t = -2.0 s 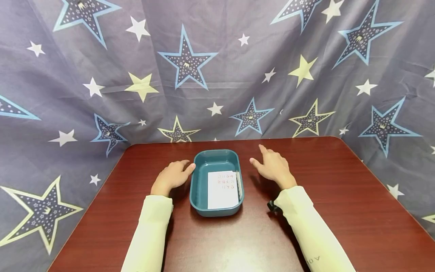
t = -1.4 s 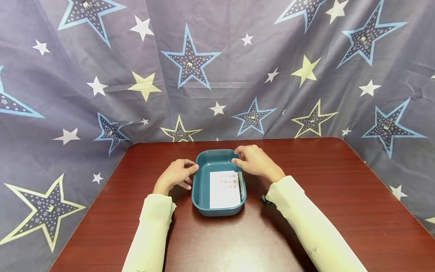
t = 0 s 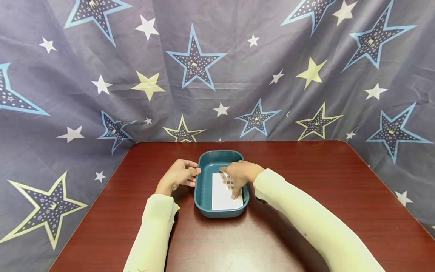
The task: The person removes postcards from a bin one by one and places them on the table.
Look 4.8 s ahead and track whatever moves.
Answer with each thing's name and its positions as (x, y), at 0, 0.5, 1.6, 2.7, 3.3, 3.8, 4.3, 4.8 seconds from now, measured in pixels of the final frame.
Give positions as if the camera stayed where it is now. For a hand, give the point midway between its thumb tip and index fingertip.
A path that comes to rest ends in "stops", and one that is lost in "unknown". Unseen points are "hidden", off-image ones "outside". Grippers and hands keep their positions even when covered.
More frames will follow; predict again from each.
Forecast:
white postcard with three lines of red characters: (227, 190) (226, 190) (229, 170) (272, 187) (271, 190) stops
right hand: (219, 182) (218, 180) (226, 151) (262, 173) (258, 176) (246, 162) (219, 162) (212, 177)

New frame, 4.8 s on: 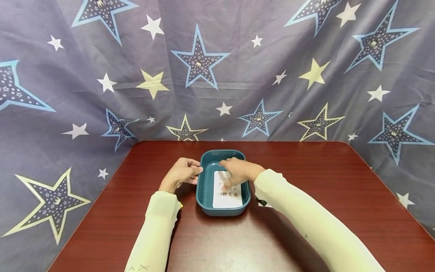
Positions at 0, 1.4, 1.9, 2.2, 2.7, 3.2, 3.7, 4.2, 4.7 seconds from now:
white postcard with rows of orange and grey characters: (227, 189) (227, 185) (222, 178) (222, 173) (234, 170) (265, 171) (274, 184) (273, 185) (273, 188)
right hand: (215, 175) (216, 175) (217, 160) (218, 155) (230, 151) (257, 155) (264, 170) (264, 174) (263, 176)

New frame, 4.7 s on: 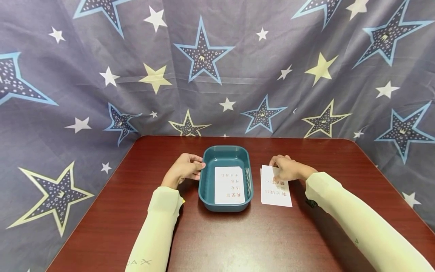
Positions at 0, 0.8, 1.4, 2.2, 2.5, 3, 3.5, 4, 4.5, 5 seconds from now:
white postcard with uneven lines of red characters: (230, 185) (230, 185) (230, 185) (230, 185) (230, 185) (225, 185) (227, 182) (226, 178) (233, 166) (255, 164)
right hand: (266, 173) (256, 163) (232, 157) (217, 174) (217, 179) (220, 181) (220, 176) (222, 161) (234, 150) (254, 149)

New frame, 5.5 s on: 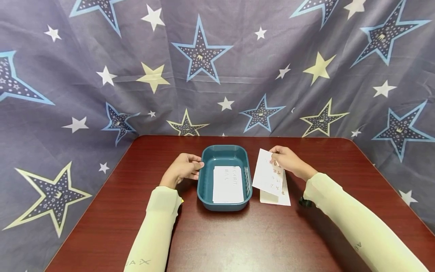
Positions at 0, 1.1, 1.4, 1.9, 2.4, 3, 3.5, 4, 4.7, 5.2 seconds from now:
white postcard with uneven lines of red characters: (268, 172) (274, 185) (274, 186) stops
white postcard with green characters: (228, 184) (228, 184) (228, 184) (228, 184) (228, 184) (228, 184) (226, 184) (225, 181) (225, 173) (233, 164)
right hand: (265, 157) (266, 172) (266, 171) (250, 157) (222, 161) (216, 174) (218, 177) (215, 173) (220, 156) (234, 146)

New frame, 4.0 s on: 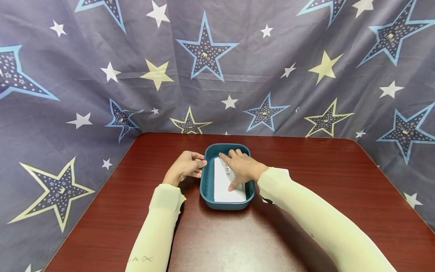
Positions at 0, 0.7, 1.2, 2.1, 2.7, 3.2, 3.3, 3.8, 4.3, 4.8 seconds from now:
white postcard with green characters: (229, 180) (229, 172) (238, 163) (277, 174) (281, 184) (281, 189) stops
right hand: (218, 171) (223, 154) (238, 144) (272, 155) (271, 169) (269, 171) (268, 168) (250, 157) (229, 160) (218, 170)

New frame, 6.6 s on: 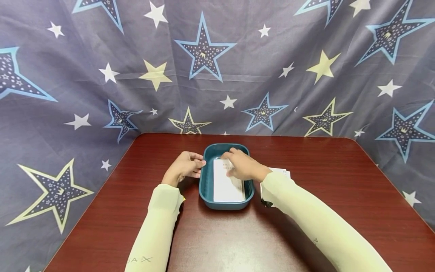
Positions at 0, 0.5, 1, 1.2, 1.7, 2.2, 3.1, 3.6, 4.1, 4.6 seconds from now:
white postcard with faint small print: (228, 181) (226, 170) (251, 165) (261, 166) (281, 170) (281, 178) (276, 184) (271, 183) (271, 183) hidden
right hand: (217, 166) (225, 149) (248, 145) (259, 146) (280, 152) (278, 160) (272, 160) (260, 149) (230, 154) (217, 162)

